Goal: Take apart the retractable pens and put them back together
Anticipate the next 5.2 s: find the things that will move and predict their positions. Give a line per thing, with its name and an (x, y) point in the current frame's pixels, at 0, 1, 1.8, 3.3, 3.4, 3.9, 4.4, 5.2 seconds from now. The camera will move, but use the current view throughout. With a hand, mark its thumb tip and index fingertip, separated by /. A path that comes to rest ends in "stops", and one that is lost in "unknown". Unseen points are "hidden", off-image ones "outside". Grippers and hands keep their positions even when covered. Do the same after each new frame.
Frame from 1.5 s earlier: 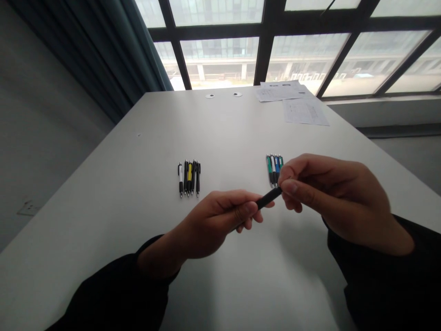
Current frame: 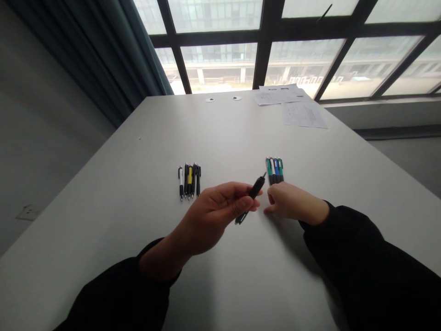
black retractable pen: (251, 198) (248, 209) (249, 203) (248, 219) (248, 219) (252, 219) (248, 215) (231, 186)
silver pen tip cone: hidden hidden hidden (270, 191) (270, 191) (276, 197) hidden hidden
small pen spring: hidden (277, 191) (264, 191) hidden hidden hidden hidden hidden
left hand: (255, 200)/(261, 193) (259, 218)/(259, 207) (258, 213)/(260, 205) (257, 212)/(267, 217) (258, 212)/(265, 216) (257, 219)/(262, 223) (249, 214)/(257, 223) (232, 195)/(240, 190)
right hand: (266, 210)/(273, 206) (273, 193)/(278, 194) (276, 180)/(256, 180) (275, 196)/(269, 185) (275, 195)/(268, 188) (274, 196)/(270, 201) (260, 200)/(278, 209) (238, 221)/(260, 228)

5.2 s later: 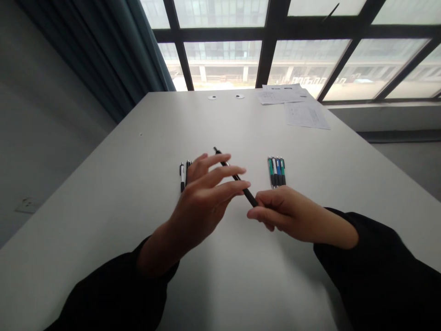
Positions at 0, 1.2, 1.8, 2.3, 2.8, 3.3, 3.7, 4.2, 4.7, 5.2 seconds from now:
black retractable pen: (239, 181) (244, 188) (237, 193) (263, 172) (268, 170) stops
left hand: (240, 190)/(249, 185) (252, 199)/(246, 149) (245, 185)/(230, 161) (243, 182)/(236, 172) (245, 183)/(241, 178) (244, 183)/(242, 180) (244, 184)/(242, 180) (243, 184)/(242, 182) stops
right hand: (246, 216)/(268, 224) (237, 223)/(246, 237) (242, 209)/(247, 214) (266, 181)/(269, 190) (268, 179)/(272, 188) (270, 180)/(274, 188) (271, 183)/(274, 190) (270, 180)/(275, 188) (270, 181)/(275, 189) (266, 183)/(270, 191)

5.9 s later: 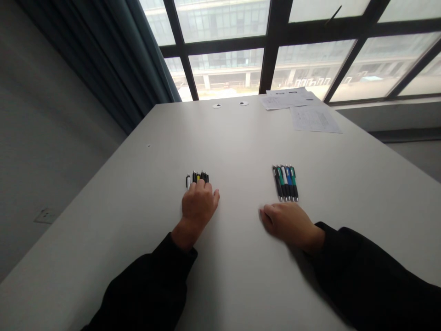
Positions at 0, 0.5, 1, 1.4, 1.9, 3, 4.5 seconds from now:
black retractable pen with label: (207, 180) (213, 185) (239, 204) (243, 199) (244, 198) hidden hidden
silver pen tip cone: hidden hidden hidden hidden (226, 189) (178, 208) hidden
left hand: (216, 190)/(211, 192) (219, 191)/(215, 191) (239, 205)/(241, 208) (234, 196)/(227, 191) (221, 189)/(220, 187) unknown
right hand: (262, 211)/(270, 220) (262, 210)/(271, 220) (261, 207)/(265, 203) (261, 208)/(264, 208) (262, 207)/(264, 207) (402, 201)/(417, 188) unknown

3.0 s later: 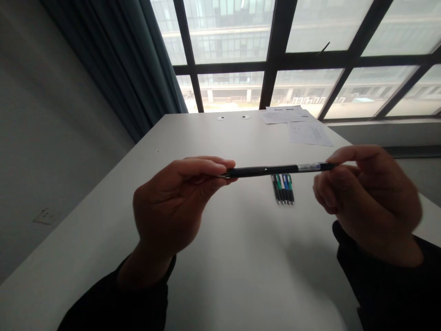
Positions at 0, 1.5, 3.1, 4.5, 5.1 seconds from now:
black retractable pen with label: (277, 170) (287, 166) (281, 166) (259, 194) (263, 197)
silver pen tip cone: (223, 174) hidden hidden (281, 189) (276, 193)
left hand: (231, 175)/(228, 171) (218, 158)/(220, 189) (220, 156)/(224, 181) (266, 204)/(266, 196) (261, 200)/(265, 200)
right hand: (329, 171)/(334, 165) (349, 154)/(339, 189) unknown

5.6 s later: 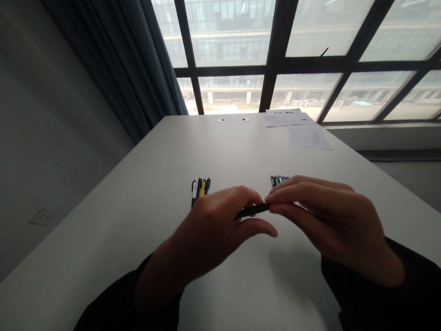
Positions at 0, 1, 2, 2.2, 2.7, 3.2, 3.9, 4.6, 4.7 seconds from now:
black retractable pen with label: (248, 211) (258, 204) (242, 206) (243, 207) (245, 208) stops
silver pen tip cone: (271, 205) (272, 201) (274, 194) (272, 203) (269, 216) stops
small pen spring: hidden hidden (260, 198) (264, 196) (265, 199) (288, 187) hidden hidden hidden
thin pen ink refill: hidden hidden (259, 198) (263, 198) (263, 200) (268, 207) stops
left hand: (274, 230)/(261, 209) (264, 214)/(264, 206) (252, 206)/(249, 207) (256, 206)/(253, 206) (261, 209)/(253, 211) (269, 214)/(250, 221) stops
right hand: (275, 209)/(270, 209) (272, 212)/(269, 201) (274, 203)/(274, 200) (271, 214)/(273, 219) (264, 210)/(263, 205) (289, 188)/(289, 191) (278, 221)/(290, 232) (279, 222)/(289, 230) (277, 221)/(289, 228)

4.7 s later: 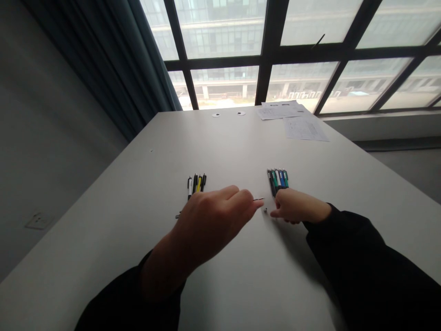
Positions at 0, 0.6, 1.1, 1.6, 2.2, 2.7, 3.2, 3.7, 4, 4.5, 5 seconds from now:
black retractable pen with label: (238, 204) (240, 207) (241, 209) (260, 225) (256, 224) (261, 228) (263, 228) (263, 228) (263, 228) (250, 211) (244, 215)
thin pen ink refill: (258, 200) (286, 192) (305, 187) (295, 225) (292, 221) (295, 223) (296, 222) (296, 222) (295, 222) (305, 223) (305, 225)
left hand: (258, 206)/(240, 214) (277, 216)/(268, 239) (251, 190)/(259, 187) (265, 205)/(263, 203) (262, 206)/(261, 204) (263, 208)/(258, 211) (257, 195)/(248, 204) (251, 192)/(242, 202) (271, 220)/(253, 217) (256, 202)/(251, 211) (248, 210)/(252, 203)
right hand: (272, 214)/(284, 220) (275, 221)/(272, 214) (303, 172)/(306, 175) (289, 209)/(289, 208) (288, 208)/(288, 210) (288, 210)/(290, 211) (295, 197)/(298, 204) (298, 192)/(305, 204) (289, 210)/(300, 212) (303, 221)/(310, 227) (299, 223)/(306, 228)

